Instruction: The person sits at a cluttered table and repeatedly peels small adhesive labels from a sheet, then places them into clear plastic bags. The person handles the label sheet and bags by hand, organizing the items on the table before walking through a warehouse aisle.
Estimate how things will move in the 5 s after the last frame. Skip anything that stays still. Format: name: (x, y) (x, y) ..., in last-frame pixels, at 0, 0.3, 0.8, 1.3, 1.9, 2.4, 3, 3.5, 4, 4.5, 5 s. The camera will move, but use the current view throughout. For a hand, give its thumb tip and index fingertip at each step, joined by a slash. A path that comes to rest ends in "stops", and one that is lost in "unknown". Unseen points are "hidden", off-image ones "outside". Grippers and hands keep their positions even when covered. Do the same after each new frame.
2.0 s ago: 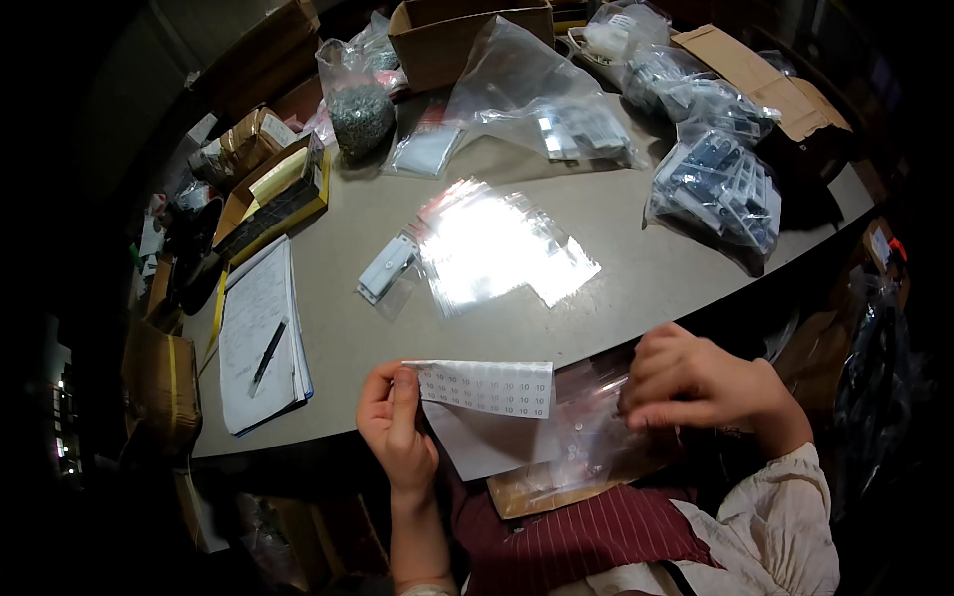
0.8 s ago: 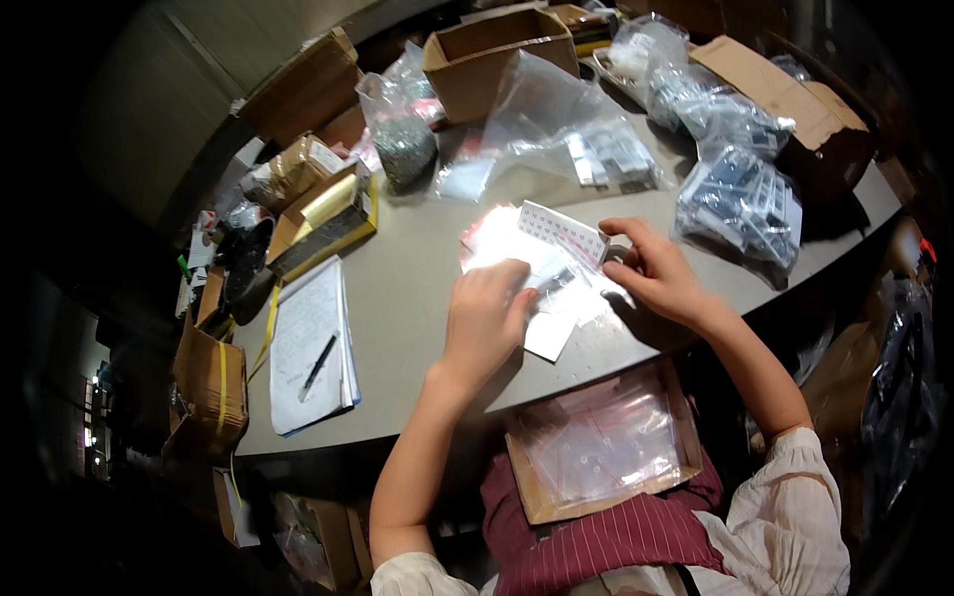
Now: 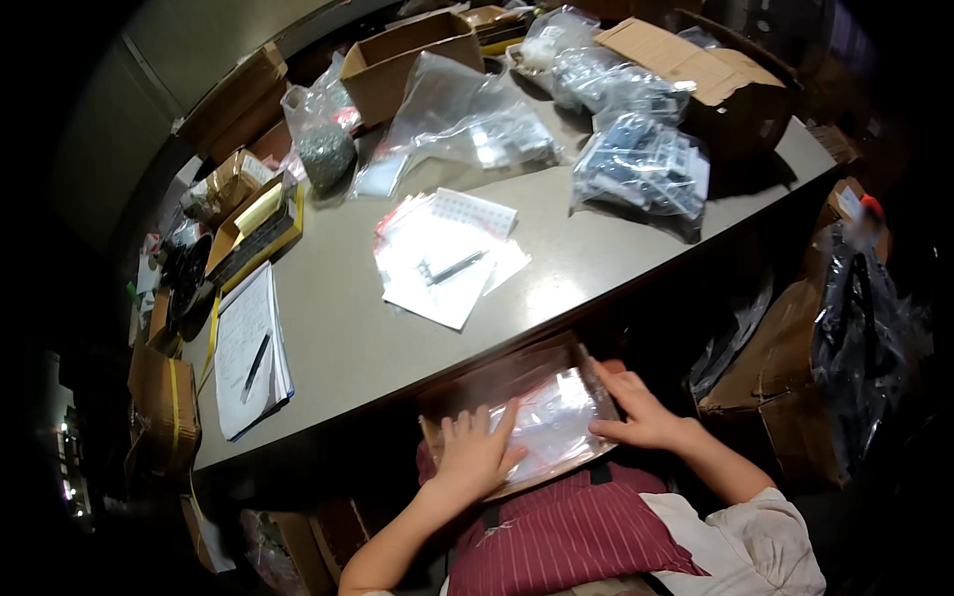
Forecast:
shallow cardboard tray of zip bags: (522, 420) (521, 431) (524, 475) (331, 381) (308, 301) (325, 275) stops
large clear bag of white parts: (474, 122) (474, 122) (474, 122) (474, 122) (472, 129) (513, 122) (501, 136) (540, 144) (521, 145) (526, 148) (513, 125)
left hand: (525, 453)/(514, 403) (520, 462)/(486, 403) (472, 468)/(414, 401) (263, 378)/(256, 360) (316, 328)/(320, 318) (332, 308)/(324, 285) (329, 316)/(320, 306) (331, 315)/(322, 306) (322, 305)/(320, 299) (321, 306)/(324, 307) (339, 314)/(338, 316)
right hand: (596, 426)/(595, 360) (610, 406)/(590, 352) (619, 367)/(570, 310) (387, 265)/(365, 257) (440, 97)/(436, 99) (510, 130)/(511, 127) (515, 162)/(515, 155) (543, 172)/(549, 166) (524, 150)/(522, 134) (528, 154)/(531, 127) (542, 141)/(549, 111)

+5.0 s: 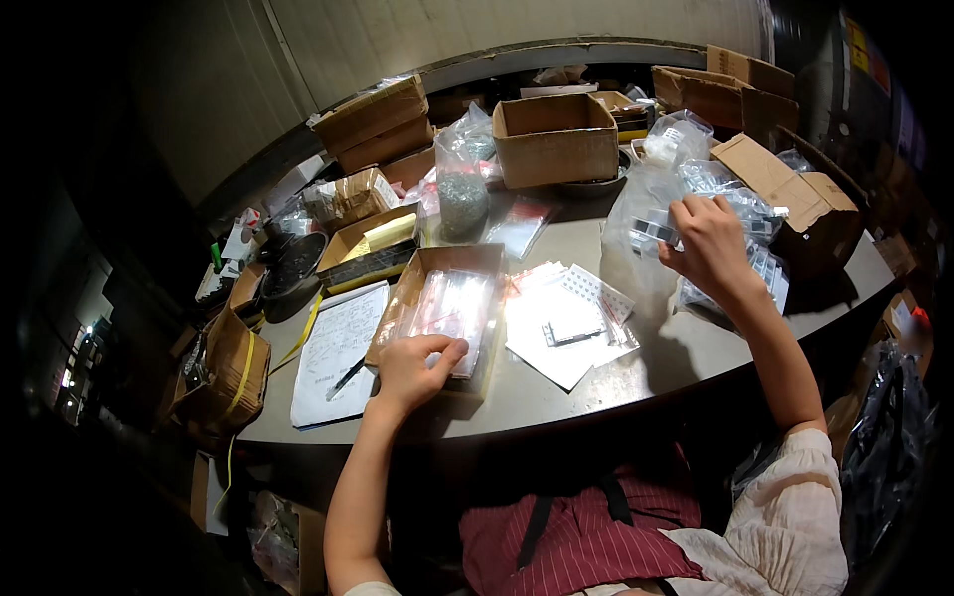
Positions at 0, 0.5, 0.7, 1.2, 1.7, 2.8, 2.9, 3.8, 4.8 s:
shallow cardboard tray of zip bags: (443, 314) (443, 307) (457, 273) (498, 272) (520, 294) (581, 338) (581, 338) hidden hidden
large clear bag of white parts: (650, 226) (649, 247) (649, 247) (649, 247) (649, 247) (649, 247) (649, 247) hidden hidden
small bagged white part: (572, 329) (572, 329) (570, 329) (595, 323) (571, 222) (533, 296) (533, 296) hidden hidden
left hand: (462, 348)/(456, 350) (482, 359)/(473, 347) (486, 348)/(483, 327) (516, 341)/(514, 321) (559, 367)/(547, 345) (419, 439)/(422, 427) (422, 437)/(424, 424) unknown
right hand: (668, 245)/(679, 220) (591, 313)/(585, 299) (587, 337)/(584, 308) (609, 336)/(605, 310) (590, 245)/(588, 234) (657, 453)/(643, 455) (660, 452)/(645, 455) (387, 592)/(372, 563) (192, 586)/(197, 577)

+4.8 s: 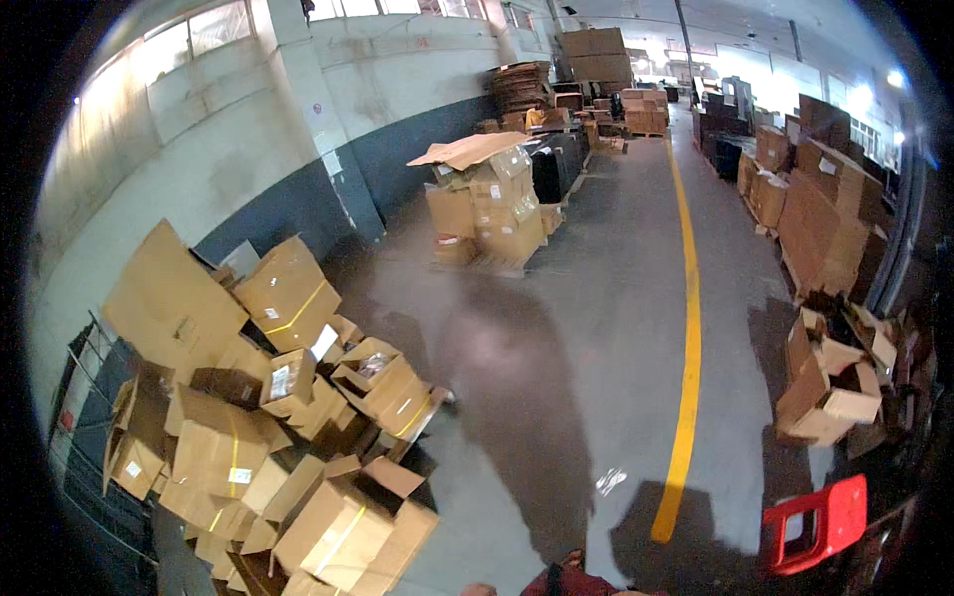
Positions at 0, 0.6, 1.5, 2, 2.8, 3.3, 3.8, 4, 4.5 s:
left hand: (496, 583)/(492, 586) (572, 397)/(568, 404) (572, 234)/(571, 239) (574, 264)/(572, 272) (552, 218)/(550, 223) (549, 225)/(548, 229) (543, 229)/(540, 233) (546, 219)/(545, 224) (582, 208)/(586, 215)
right hand: (617, 545)/(632, 529) (662, 358)/(668, 359) (647, 268)/(649, 271) (657, 221)/(657, 221) (585, 198)/(586, 201) (582, 198)/(582, 200) (591, 198)/(592, 201) (596, 200)/(597, 203) (621, 200)/(623, 203)

